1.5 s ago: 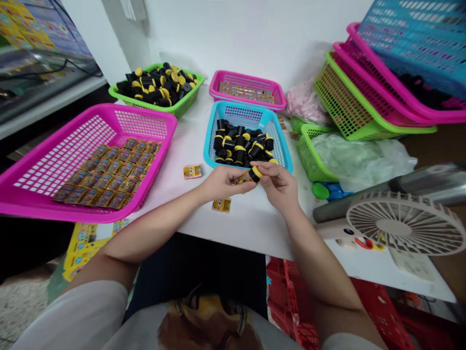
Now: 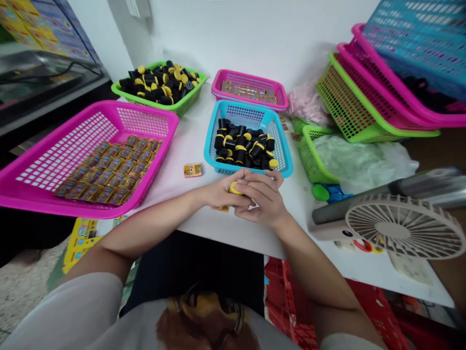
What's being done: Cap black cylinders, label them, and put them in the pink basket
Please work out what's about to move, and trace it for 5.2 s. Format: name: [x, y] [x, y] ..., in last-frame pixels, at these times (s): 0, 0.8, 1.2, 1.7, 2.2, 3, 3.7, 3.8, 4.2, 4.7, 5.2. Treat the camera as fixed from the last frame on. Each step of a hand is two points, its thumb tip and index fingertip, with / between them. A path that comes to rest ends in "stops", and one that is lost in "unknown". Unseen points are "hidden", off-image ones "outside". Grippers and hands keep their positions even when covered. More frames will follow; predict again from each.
black cylinder with yellow cap: [236, 189] [239, 181] [240, 178] [245, 179] [245, 176] [238, 183] [241, 181] [241, 179] [242, 164] hidden [252, 93]
left hand: [253, 205]/[252, 185] [249, 195]/[242, 173] [254, 190]/[243, 170] [243, 182]/[244, 161] [241, 179]/[248, 158] [252, 190]/[246, 162] [255, 195]/[250, 165] [255, 193]/[250, 165] [260, 176]/[248, 144] [227, 4]/outside outside/[252, 17]
right hand: [235, 199]/[232, 189] [236, 194]/[234, 184] [239, 191]/[238, 177] [239, 191]/[244, 173] [243, 187]/[247, 170] [226, 204]/[236, 183] [236, 197]/[238, 181] [237, 197]/[243, 179] [242, 186]/[248, 155] unknown

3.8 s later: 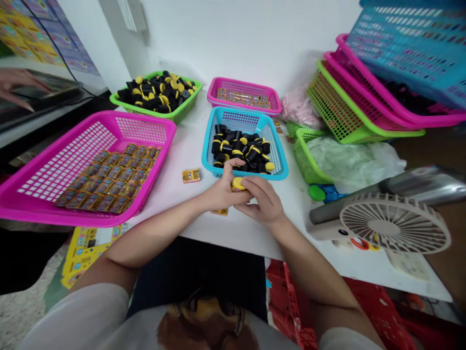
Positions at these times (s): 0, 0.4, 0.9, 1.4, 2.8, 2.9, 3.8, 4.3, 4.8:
black cylinder with yellow cap: [238, 184] [238, 170] hidden [243, 108] [351, 86] [348, 88] [317, 96] [288, 106] [287, 106]
yellow printed label sleeve: hidden hidden [224, 95] [224, 88] [308, 59] [310, 54] [274, 73] [257, 80] [289, 51]
left hand: [253, 197]/[246, 170] [257, 180]/[244, 150] [217, 32]/outside outside/[240, 41] [322, 94]/[267, 109] [326, 84]/[266, 109] [296, 108]/[294, 94] [277, 116]/[275, 83] [289, 88]/[271, 24]
right hand: [235, 201]/[240, 184] [239, 190]/[244, 161] unknown

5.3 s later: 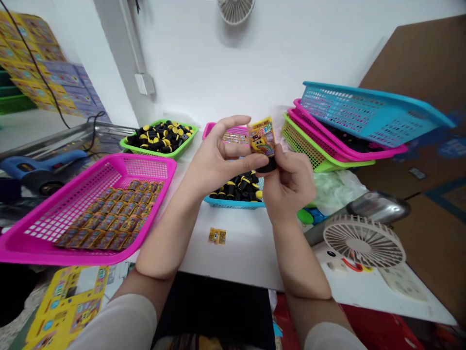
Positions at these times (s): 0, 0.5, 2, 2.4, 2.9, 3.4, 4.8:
black cylinder with yellow cap: [264, 156] [277, 165] [154, 197] hidden hidden hidden hidden
yellow printed label sleeve: [261, 138] [277, 169] [154, 200] hidden hidden hidden hidden
stack of yellow label sleeves: [217, 235] [217, 235] [217, 235] [217, 235] [217, 235] [220, 265] [217, 233]
black cylinder with yellow cap: hidden hidden hidden hidden hidden [243, 191] [255, 206]
left hand: [262, 160]/[250, 124] [278, 189]/[262, 129] [167, 202]/[161, 191] [144, 172]/[129, 176] [180, 185]/[178, 186] [215, 283]/[223, 268] [232, 219]/[246, 211]
right hand: [271, 162]/[268, 150] [279, 176]/[287, 179] [228, 220]/[222, 210] [245, 208]/[237, 205] [229, 189]/[232, 177] [239, 197]/[238, 188] [263, 205]/[266, 209]

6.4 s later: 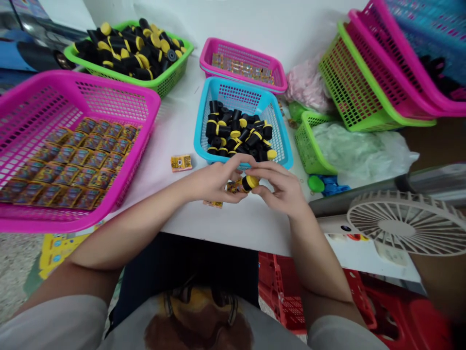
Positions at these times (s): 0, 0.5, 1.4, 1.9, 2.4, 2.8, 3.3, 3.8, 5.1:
stack of yellow label sleeves: [213, 202] [213, 202] [213, 202] [213, 202] [213, 202] [213, 202] [213, 202] [213, 202] [203, 223]
black cylinder with yellow cap: [250, 182] [250, 169] [236, 175] [236, 186] [228, 190] [169, 169] hidden hidden hidden
yellow printed label sleeve: [235, 185] [236, 175] [234, 180] [230, 188] [196, 181] [162, 174] hidden hidden hidden
left hand: [244, 194]/[254, 168] [249, 185]/[247, 150] [244, 189]/[243, 158] [249, 209]/[253, 170] [242, 216]/[256, 179] [178, 180]/[175, 169] [85, 125]/[80, 121] [70, 136]/[68, 127] [193, 239]/[207, 230]
right hand: [250, 188]/[246, 174] [258, 180]/[251, 161] [230, 192]/[234, 175] [237, 203]/[229, 196] [234, 206]/[226, 201] [231, 194]/[235, 201] [239, 180]/[232, 180] [255, 148]/[246, 150] [251, 168]/[251, 163]

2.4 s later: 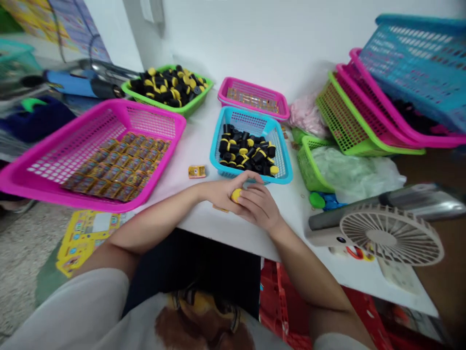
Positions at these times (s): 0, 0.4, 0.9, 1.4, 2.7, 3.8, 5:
stack of yellow label sleeves: [221, 208] [221, 208] [221, 208] [221, 208] [213, 224] [217, 203] [217, 203]
black cylinder with yellow cap: [237, 195] [194, 173] hidden hidden hidden hidden hidden
yellow printed label sleeve: [213, 185] [189, 177] hidden hidden hidden hidden hidden
black cylinder with yellow cap: hidden hidden hidden hidden [265, 170] [286, 171] [260, 185]
yellow printed label sleeve: hidden hidden hidden hidden hidden [257, 170] [246, 189]
left hand: [248, 218]/[261, 188] [200, 182]/[198, 173] [129, 138]/[125, 135] [119, 145]/[117, 139] [203, 237]/[215, 232] [260, 182]/[260, 163] [259, 197]/[253, 156]
right hand: [241, 209]/[235, 204] [238, 200]/[243, 203] [247, 190]/[241, 187] [261, 164]/[253, 165] [257, 180]/[257, 175] [290, 174]/[290, 161] [256, 192]/[260, 178]

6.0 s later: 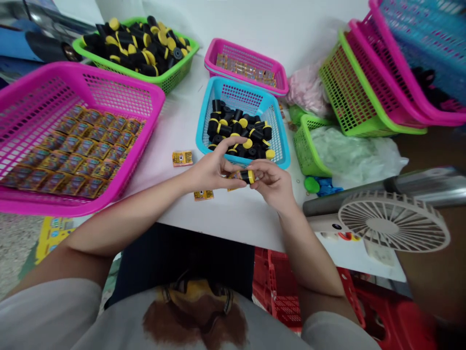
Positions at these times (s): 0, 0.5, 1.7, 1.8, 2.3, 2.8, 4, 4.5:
black cylinder with yellow cap: [247, 177] [249, 171] [240, 172] [238, 173] [235, 179] [235, 178] hidden hidden
left hand: [246, 190]/[249, 143] [249, 181]/[244, 140] [253, 187]/[247, 151] [251, 188]/[248, 156] [252, 193]/[253, 160] [249, 190]/[244, 153] [156, 119]/[146, 114] unknown
right hand: [246, 183]/[247, 171] [254, 174]/[251, 160] [236, 186]/[242, 170] [233, 188]/[238, 170] [234, 191]/[236, 176] [232, 188]/[230, 181] [235, 182]/[229, 182] [247, 163]/[241, 159]

